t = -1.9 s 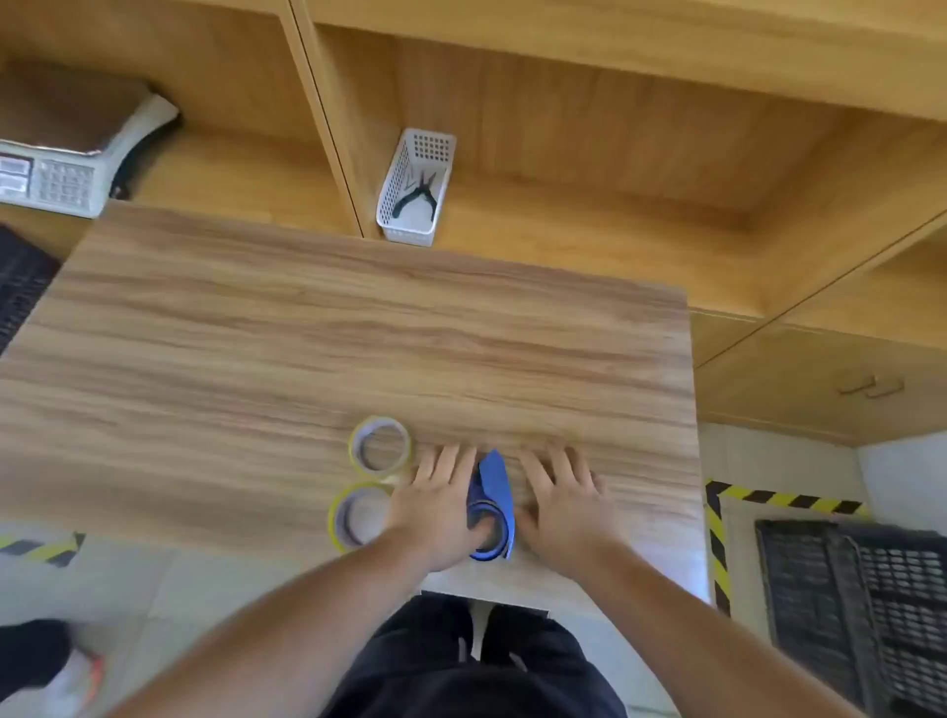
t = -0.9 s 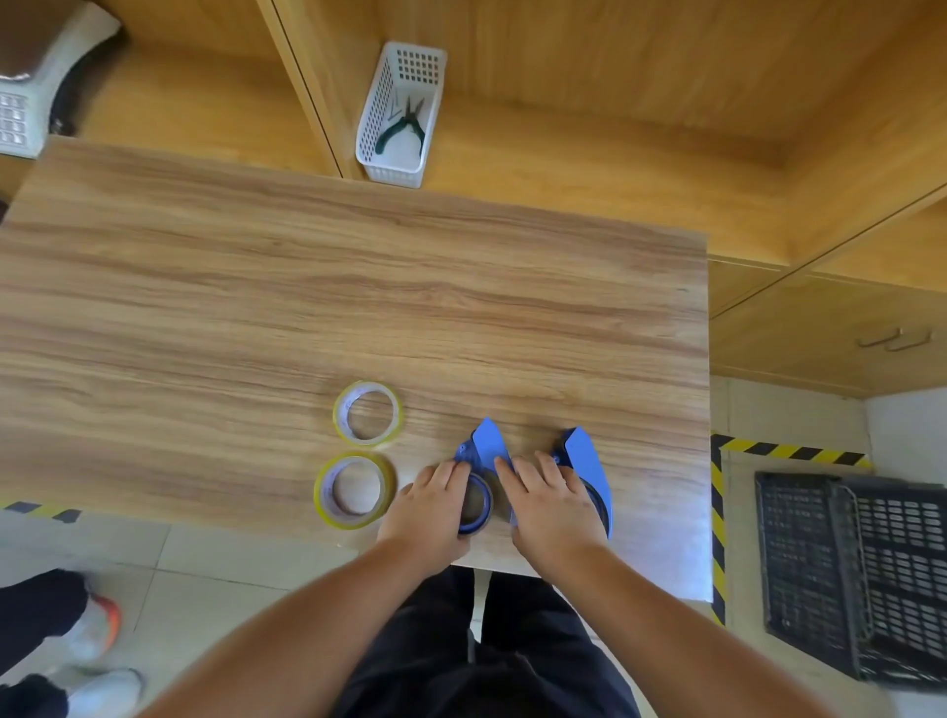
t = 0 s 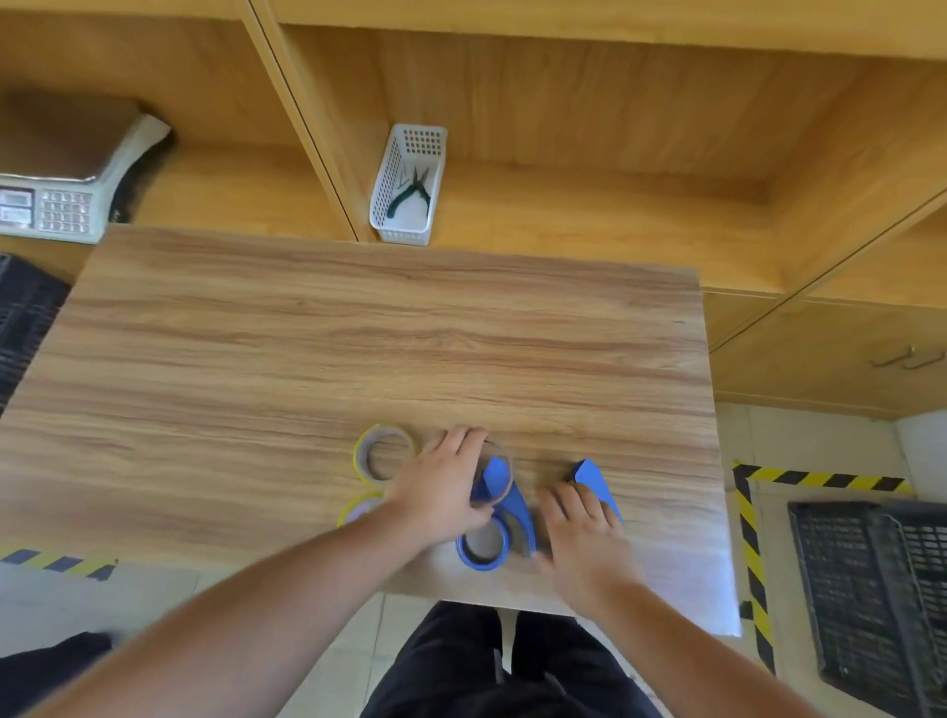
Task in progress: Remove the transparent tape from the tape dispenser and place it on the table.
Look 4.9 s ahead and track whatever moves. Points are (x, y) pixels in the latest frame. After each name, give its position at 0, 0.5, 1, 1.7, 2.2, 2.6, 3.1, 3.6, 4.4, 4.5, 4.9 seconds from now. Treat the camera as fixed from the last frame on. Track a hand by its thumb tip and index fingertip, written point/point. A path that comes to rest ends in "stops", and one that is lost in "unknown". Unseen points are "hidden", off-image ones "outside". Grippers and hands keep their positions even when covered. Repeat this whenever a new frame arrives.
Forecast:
clear tape roll with red print: (479, 472) (505, 390) stops
clear tape roll with white core: (593, 531) (593, 531) (593, 531) (598, 541) (600, 546) (598, 559) (604, 562) (614, 439) (607, 409) stops
left hand: (491, 504)/(485, 430) (521, 417)/(504, 360) (516, 422)/(499, 357) (599, 580)/(568, 502) (602, 574)/(578, 506) (593, 585)/(585, 516) (607, 593)/(593, 512) (629, 470)/(605, 400) (616, 438)/(596, 375) (618, 437)/(601, 372) (547, 451)/(526, 390)
right hand: (537, 567)/(545, 502) (606, 578)/(623, 527) (625, 553)/(636, 504) (620, 551)/(611, 487) (638, 554)/(616, 489) (662, 569)/(631, 500) (655, 570)/(632, 499) (679, 535)/(684, 485) (703, 554)/(706, 506) (696, 552)/(697, 502) (616, 546)/(613, 497)

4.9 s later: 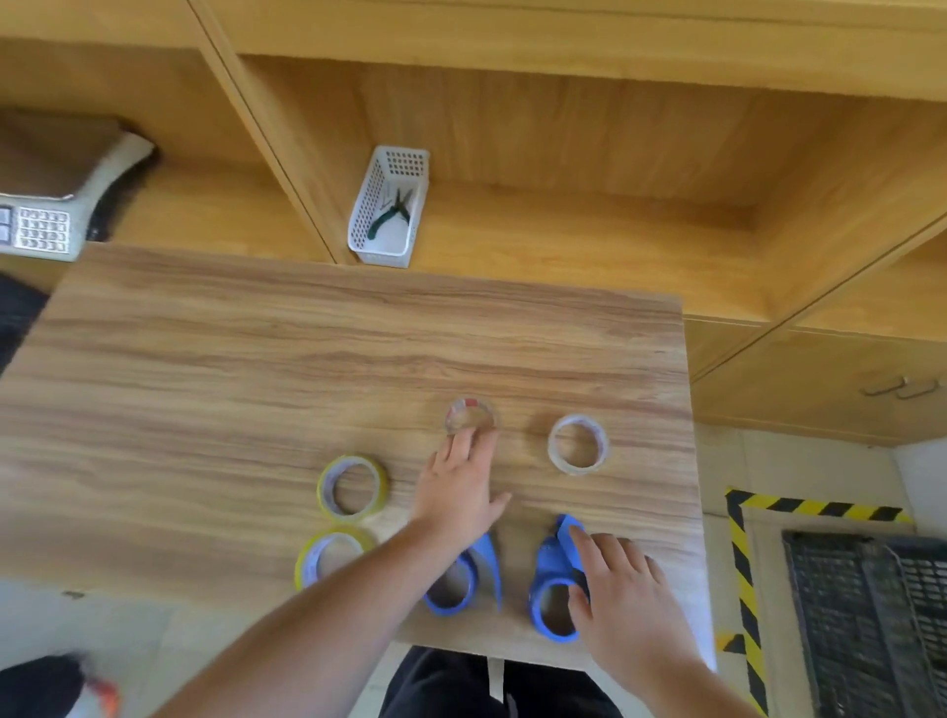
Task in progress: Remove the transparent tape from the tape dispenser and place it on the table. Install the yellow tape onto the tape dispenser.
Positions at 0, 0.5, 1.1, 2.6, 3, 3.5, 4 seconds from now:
yellow tape roll: (352, 487) (360, 487) (373, 488) (449, 580) stops
yellow tape roll: (334, 560) (334, 560) (334, 560) (334, 560) (334, 560) (342, 556) (530, 592)
left hand: (512, 491)/(493, 426) (375, 523)/(352, 443) (382, 528)/(368, 450) (457, 618)/(430, 533) (365, 598)/(328, 514) (373, 591)/(340, 506) (547, 633)/(516, 517)
right hand: (578, 599)/(579, 543) (516, 634)/(515, 574) (499, 612)/(499, 556) (499, 606)/(492, 548) (512, 626)/(510, 567) (574, 625)/(578, 571) (627, 621)/(611, 566)

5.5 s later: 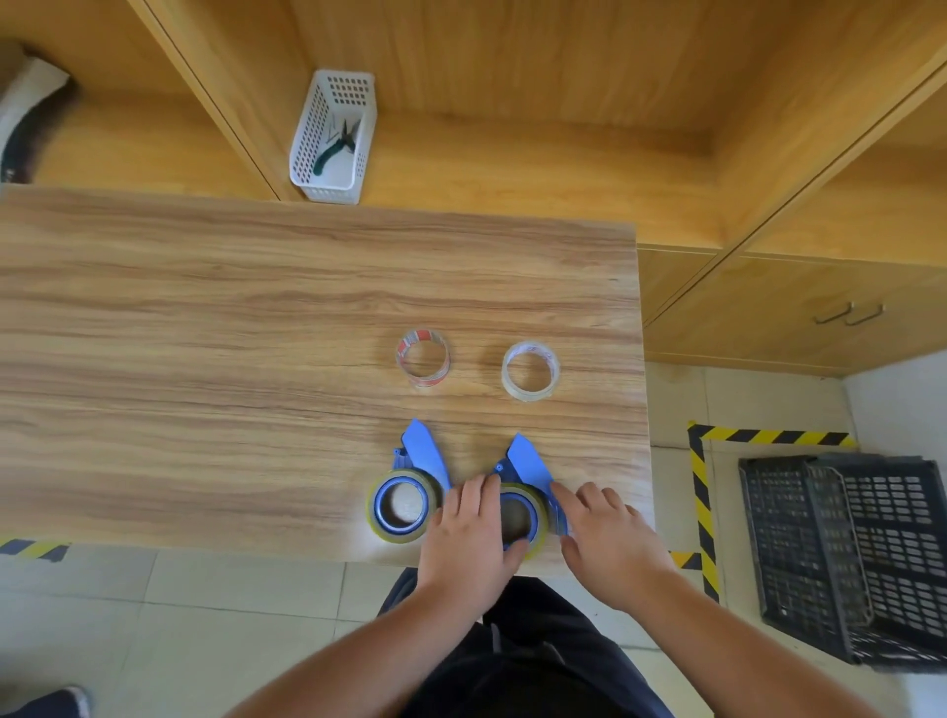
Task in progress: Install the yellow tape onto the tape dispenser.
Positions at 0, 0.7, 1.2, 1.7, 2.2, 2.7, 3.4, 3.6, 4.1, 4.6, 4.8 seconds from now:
blue tape dispenser: (414, 474) (412, 468) (410, 468) (428, 434) (449, 427) (429, 447) (398, 486) (398, 502) (395, 484) (400, 508) (393, 524)
yellow tape roll: (404, 505) (402, 501) (399, 501) (411, 472) (426, 472) (428, 505) (408, 551) (411, 557) (415, 542) (418, 578) (414, 598)
yellow tape roll: (515, 517) (474, 510) stops
left hand: (526, 533)/(493, 471) (397, 489)/(371, 472) (391, 491)/(377, 488) (406, 469)/(388, 451) (409, 459)/(398, 450) (383, 476)/(396, 451) (363, 480)/(369, 490) (377, 475)/(384, 486) (380, 443)/(381, 447) (347, 414)/(336, 424) (349, 420)/(337, 428)
right hand: (564, 528)/(556, 476) (420, 485)/(448, 446) (412, 492)/(439, 460) (434, 466)/(439, 426) (454, 465)/(448, 452) (432, 504)/(408, 488) (412, 550)/(393, 546) (398, 561)/(390, 556) (411, 543)/(391, 542) (415, 569)/(399, 553) (418, 584)/(394, 576)

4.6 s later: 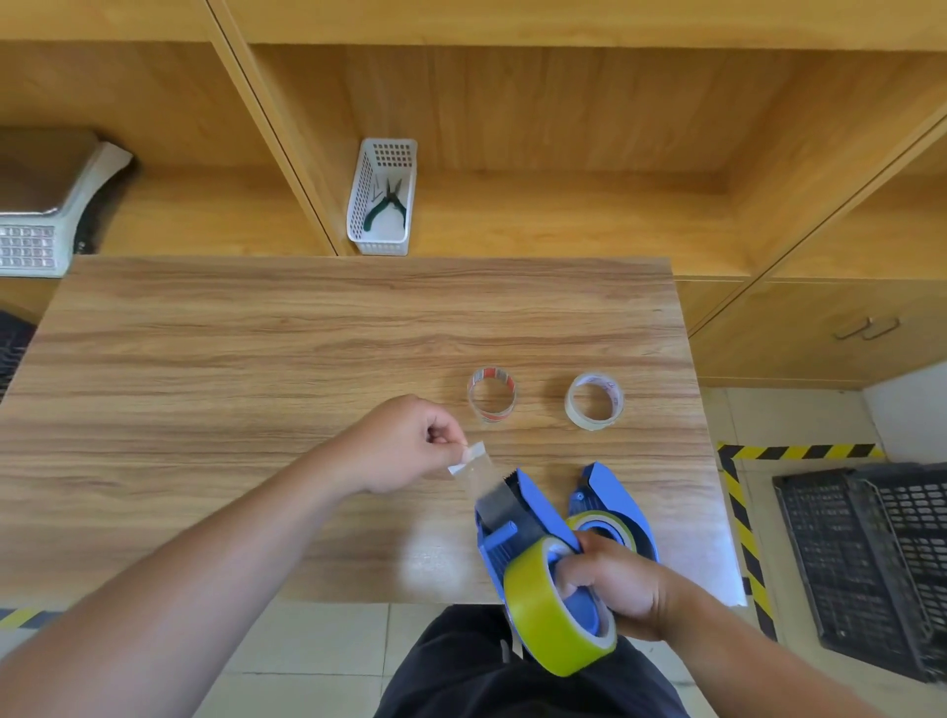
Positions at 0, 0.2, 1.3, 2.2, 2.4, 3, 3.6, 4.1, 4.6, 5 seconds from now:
blue tape dispenser: (530, 537) (529, 554) (465, 542) (465, 491) (460, 489) (462, 490) (527, 490) stops
blue tape dispenser: (610, 509) (610, 509) (610, 509) (610, 509) (610, 509) (610, 509) (610, 509) (607, 514) (611, 507) (653, 478)
yellow tape roll: (559, 605) (564, 624) (528, 619) (465, 537) (463, 534) (467, 535) (488, 536) stops
yellow tape roll: (601, 534) (601, 534) (601, 534) (601, 534) (601, 534) (601, 534) (601, 534) (611, 543) (624, 537) (662, 511)
left hand: (466, 450)/(460, 460) (468, 456)/(461, 464) (478, 505)/(496, 503) (420, 534)/(435, 530) (428, 539)/(440, 532) (447, 542)/(459, 528) (491, 532)/(492, 509) (595, 540)/(550, 509) (596, 543)/(571, 519) (634, 511)/(610, 501)
right hand: (556, 596)/(527, 584) (562, 610)/(535, 605) (504, 603)/(468, 584) (483, 526)/(491, 508) (483, 522)/(492, 500) (486, 523)/(503, 489) (562, 501)/(564, 471) (619, 536)/(636, 491) (619, 534)/(621, 489) (650, 505)/(647, 456)

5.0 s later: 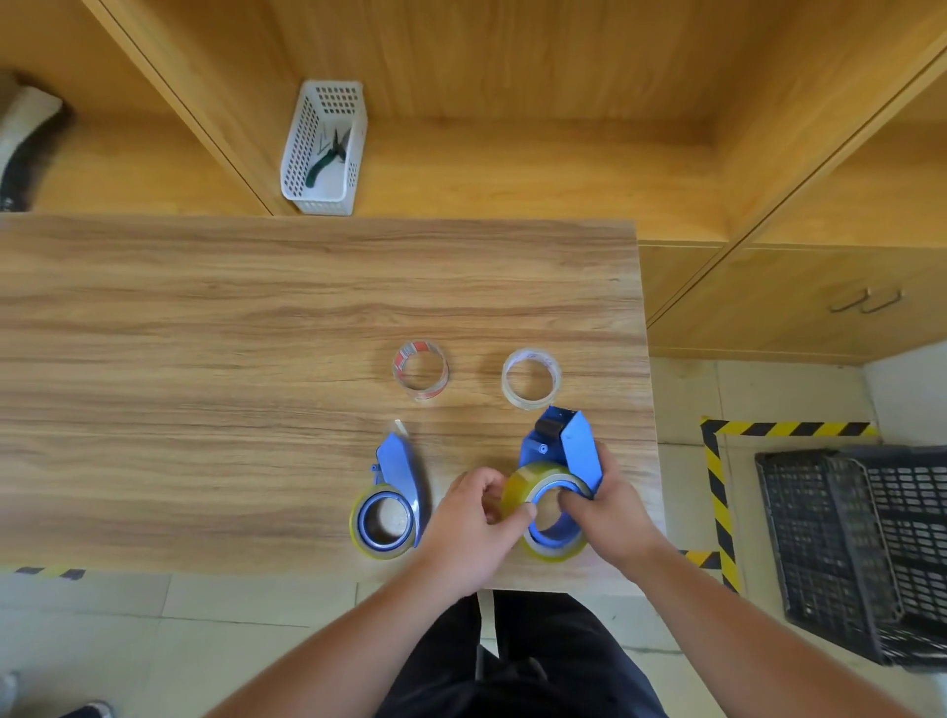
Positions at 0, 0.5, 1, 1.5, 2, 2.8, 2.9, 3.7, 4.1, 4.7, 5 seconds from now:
blue tape dispenser: (562, 469) (557, 472) (541, 496) (514, 529) (517, 528) (517, 538) (511, 540) (504, 535) (516, 512) (541, 494) (527, 498)
yellow tape roll: (547, 511) (553, 523) (547, 561) (530, 593) (540, 595) (540, 626) (541, 633) (538, 630) (519, 593) (522, 539) (514, 540)
left hand: (534, 504)/(513, 492) (530, 498)/(524, 464) (510, 506)/(515, 508) (499, 499)/(500, 509) (503, 476)/(503, 484) (473, 435)/(471, 450) (483, 453)/(480, 470) (488, 507)/(511, 495) (480, 455)/(515, 479) (477, 496)/(493, 494) (484, 522)/(488, 503)
right hand: (563, 496)/(565, 443) (553, 518)/(531, 486) (526, 547)/(504, 526) (507, 582)/(489, 567) (510, 581)/(493, 558) (523, 599)/(495, 566) (523, 602)/(496, 566) (492, 588)/(474, 567) (499, 568)/(480, 544) (538, 524)/(551, 505) (528, 521)/(547, 503)

